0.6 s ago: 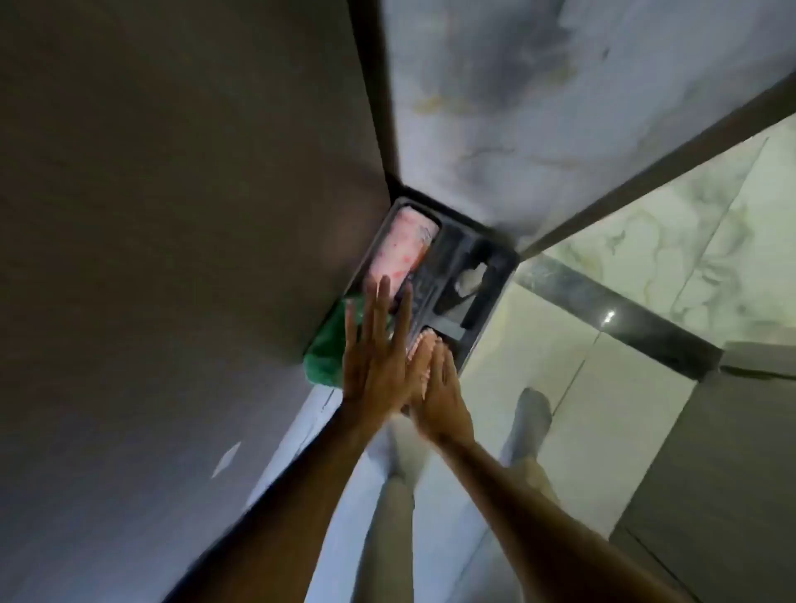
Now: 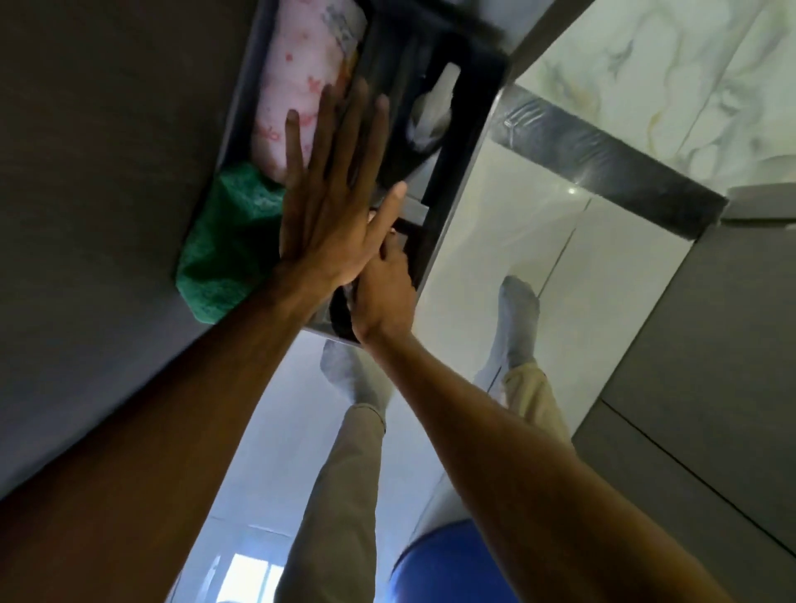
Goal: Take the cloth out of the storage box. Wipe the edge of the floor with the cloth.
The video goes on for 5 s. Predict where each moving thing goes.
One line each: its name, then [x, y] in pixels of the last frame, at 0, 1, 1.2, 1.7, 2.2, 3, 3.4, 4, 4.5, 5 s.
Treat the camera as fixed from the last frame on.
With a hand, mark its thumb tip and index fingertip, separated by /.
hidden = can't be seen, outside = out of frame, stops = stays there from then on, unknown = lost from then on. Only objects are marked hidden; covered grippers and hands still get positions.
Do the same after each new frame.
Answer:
red and white checked cloth: hidden [622, 213] [599, 198] [577, 121] [548, 91] [524, 150] [498, 122] [510, 130] [522, 139] [582, 129]
left hand: [408, 180]/[373, 94] [565, 231]/[555, 194] [522, 220]/[512, 189] [512, 213]/[509, 185] [501, 211]/[497, 182] [494, 199]/[479, 175] [497, 194]/[469, 174] [498, 192]/[467, 172] [497, 194]/[474, 171] [504, 202]/[495, 173]
right hand: [348, 259]/[375, 229] [605, 219]/[625, 201] [573, 218]/[600, 200] [555, 147]/[579, 117] [530, 111]/[547, 79] [515, 180]/[522, 148] [481, 159]/[490, 123] [503, 167]/[506, 133] [508, 175]/[521, 142] [557, 159]/[580, 128]

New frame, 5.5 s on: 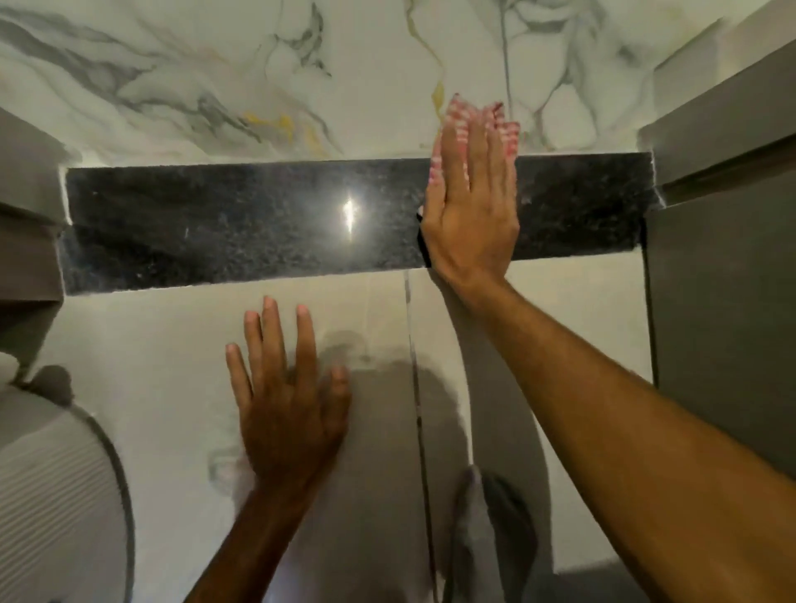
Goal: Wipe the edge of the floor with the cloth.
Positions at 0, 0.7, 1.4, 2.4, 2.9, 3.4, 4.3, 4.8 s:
red and white checked cloth: [475, 134] [563, 216] [493, 237] [107, 290] [88, 291] [89, 248] [226, 163] [300, 414]
left hand: [338, 360]/[301, 306] [400, 349]/[379, 290] [368, 347]/[332, 298] [166, 407]/[130, 375] [185, 398]/[135, 372] [193, 401]/[138, 365] [203, 396]/[150, 356] [202, 444]/[139, 390]
right hand: [447, 170]/[471, 114] [539, 262]/[561, 208] [452, 279]/[492, 229] [143, 374]/[95, 314] [121, 370]/[79, 311] [117, 331]/[80, 266] [202, 231]/[216, 154] [263, 457]/[285, 396]

